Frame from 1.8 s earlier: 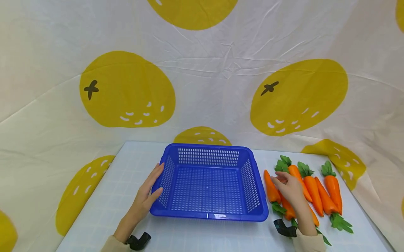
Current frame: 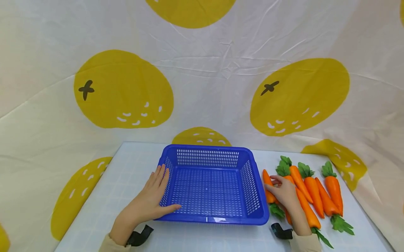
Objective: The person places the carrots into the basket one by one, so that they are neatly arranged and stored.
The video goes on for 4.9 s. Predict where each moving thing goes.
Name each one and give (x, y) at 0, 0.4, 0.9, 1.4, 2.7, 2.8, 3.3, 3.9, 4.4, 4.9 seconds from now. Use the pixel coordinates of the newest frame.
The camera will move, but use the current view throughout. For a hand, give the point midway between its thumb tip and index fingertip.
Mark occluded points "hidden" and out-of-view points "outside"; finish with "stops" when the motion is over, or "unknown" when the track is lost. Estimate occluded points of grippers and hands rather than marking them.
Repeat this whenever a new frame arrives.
orange toy carrot with green leaves: (269, 189) (270, 187) (273, 183) (277, 178) (249, 150) (244, 149) (211, 146) (191, 168) (192, 178) (186, 184)
right hand: (269, 183) (270, 180) (275, 175) (280, 170) (252, 140) (246, 138) (213, 137) (189, 161) (190, 172) (183, 178)

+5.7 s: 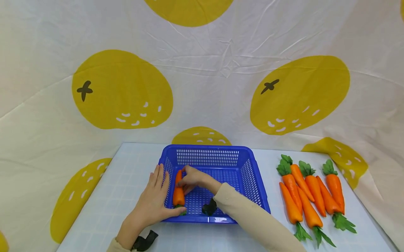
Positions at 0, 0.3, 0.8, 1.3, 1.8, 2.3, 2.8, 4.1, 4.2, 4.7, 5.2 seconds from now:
right hand: (177, 182) (175, 182) (174, 178) (178, 161) (202, 154) (249, 157) (292, 161) (295, 183) (294, 184) (293, 183) (296, 178)

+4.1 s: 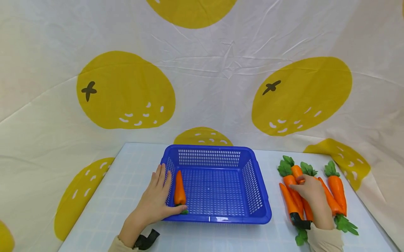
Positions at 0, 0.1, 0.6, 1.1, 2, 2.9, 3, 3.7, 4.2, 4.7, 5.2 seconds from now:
orange toy carrot with green leaves: (293, 190) (292, 190) (292, 190) (296, 186) (292, 176) (277, 156) (272, 153) (232, 145) (202, 149) (187, 160) (186, 172)
right hand: (296, 184) (295, 185) (294, 184) (297, 179) (298, 167) (283, 143) (278, 140) (233, 133) (200, 137) (185, 148) (183, 162)

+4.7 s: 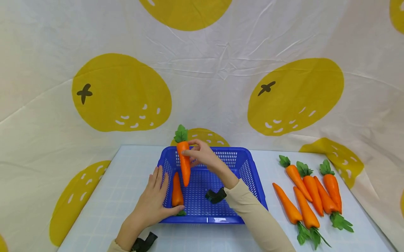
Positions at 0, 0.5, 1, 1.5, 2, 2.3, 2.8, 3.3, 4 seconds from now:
orange toy carrot with green leaves: (184, 161) (184, 173) (188, 184) (192, 189) (188, 189) (187, 188) (182, 189) stops
right hand: (182, 150) (181, 164) (183, 176) (186, 183) (184, 183) (183, 181) (182, 181) (182, 180) (184, 165)

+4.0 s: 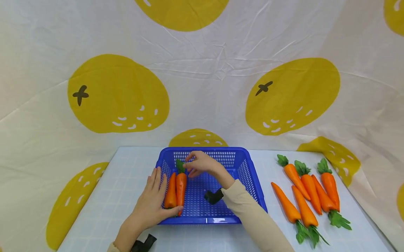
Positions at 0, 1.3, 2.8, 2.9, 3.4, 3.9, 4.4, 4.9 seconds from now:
orange toy carrot with green leaves: (287, 204) (287, 204) (286, 204) (287, 203) (286, 202) (284, 193) (278, 176) (266, 162)
right hand: (182, 165) (257, 155) (279, 192) (279, 192) (278, 190) (277, 179) (273, 161) (259, 147)

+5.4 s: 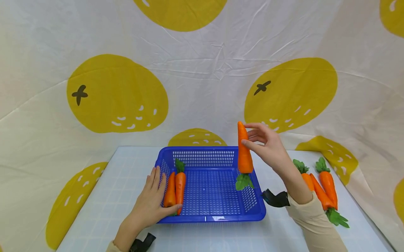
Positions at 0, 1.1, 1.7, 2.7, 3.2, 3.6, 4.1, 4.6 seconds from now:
orange toy carrot with green leaves: (244, 150) (199, 169) (196, 179) (201, 190) (202, 192) (198, 190) (191, 192) (189, 191)
right hand: (244, 134) (198, 154) (193, 166) (195, 179) (195, 185) (193, 184) (190, 184) (189, 187)

